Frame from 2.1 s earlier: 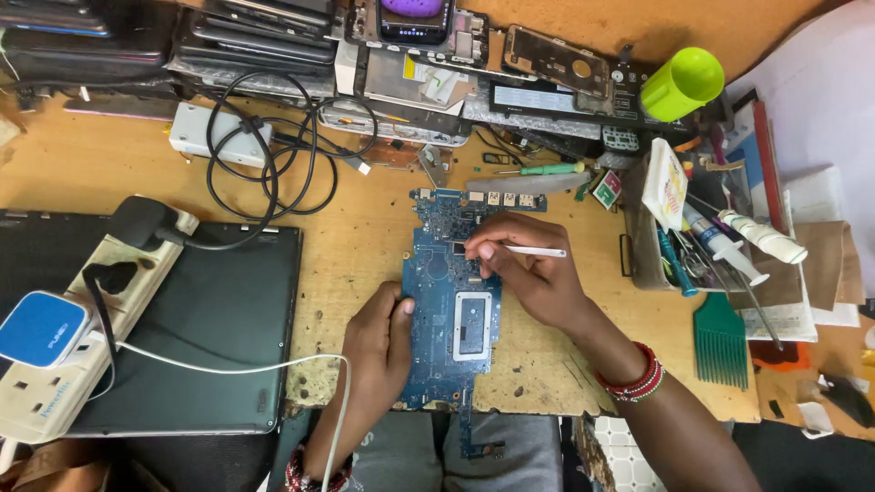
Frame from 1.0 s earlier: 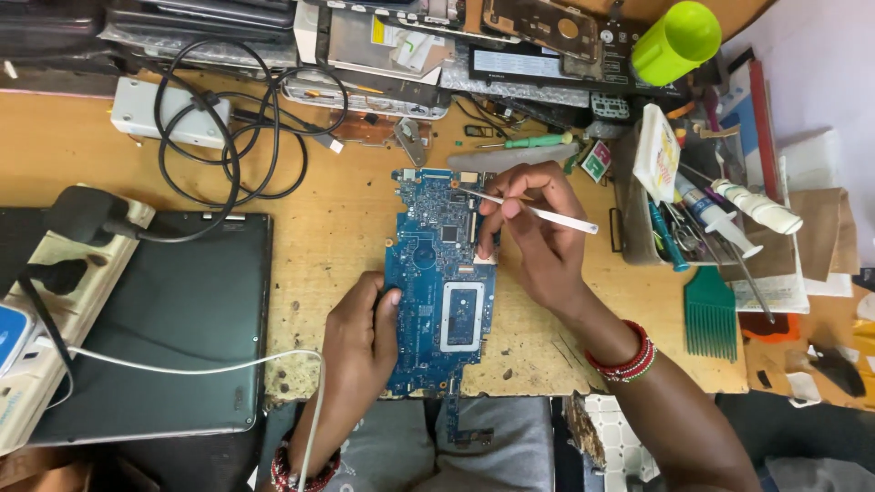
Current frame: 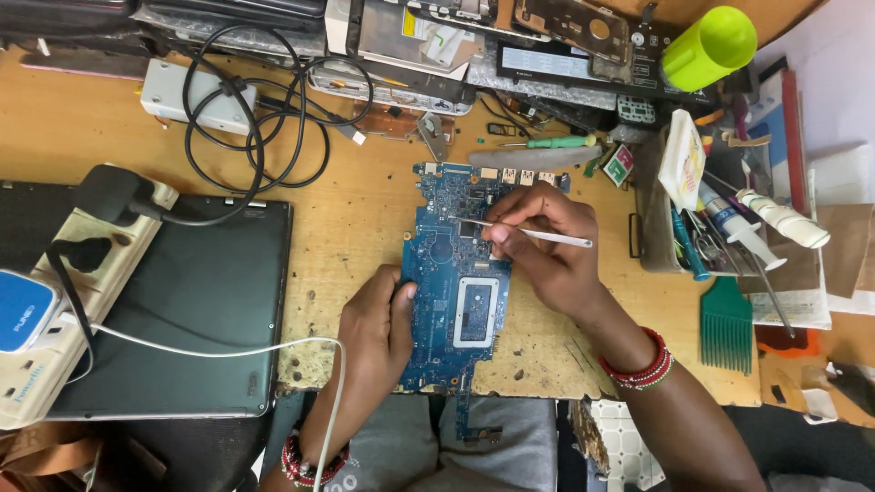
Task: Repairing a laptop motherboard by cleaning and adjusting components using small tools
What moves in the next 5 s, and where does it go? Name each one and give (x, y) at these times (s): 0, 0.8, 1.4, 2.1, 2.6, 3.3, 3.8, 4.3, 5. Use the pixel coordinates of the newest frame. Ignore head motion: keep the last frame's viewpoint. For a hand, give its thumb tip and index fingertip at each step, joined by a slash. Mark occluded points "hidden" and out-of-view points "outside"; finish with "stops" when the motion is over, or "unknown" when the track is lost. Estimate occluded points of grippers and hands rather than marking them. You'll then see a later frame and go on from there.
right hand: (494, 229)/(506, 232) (484, 232)/(501, 237) (484, 225)/(504, 245) stops

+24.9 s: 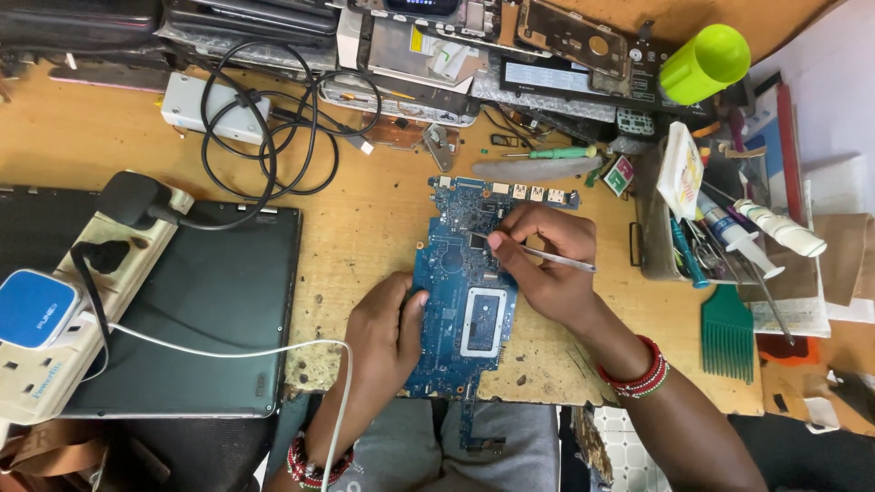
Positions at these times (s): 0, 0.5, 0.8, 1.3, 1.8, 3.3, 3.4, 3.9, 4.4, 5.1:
left hand: (421, 293)/(426, 291) (421, 295)/(425, 295) (421, 295)/(425, 295) (419, 297)/(430, 295) (420, 297)/(426, 303) (419, 297)/(426, 300) (420, 297)/(425, 303) (420, 297)/(427, 302) (421, 297)/(427, 303) (418, 298)/(422, 308)

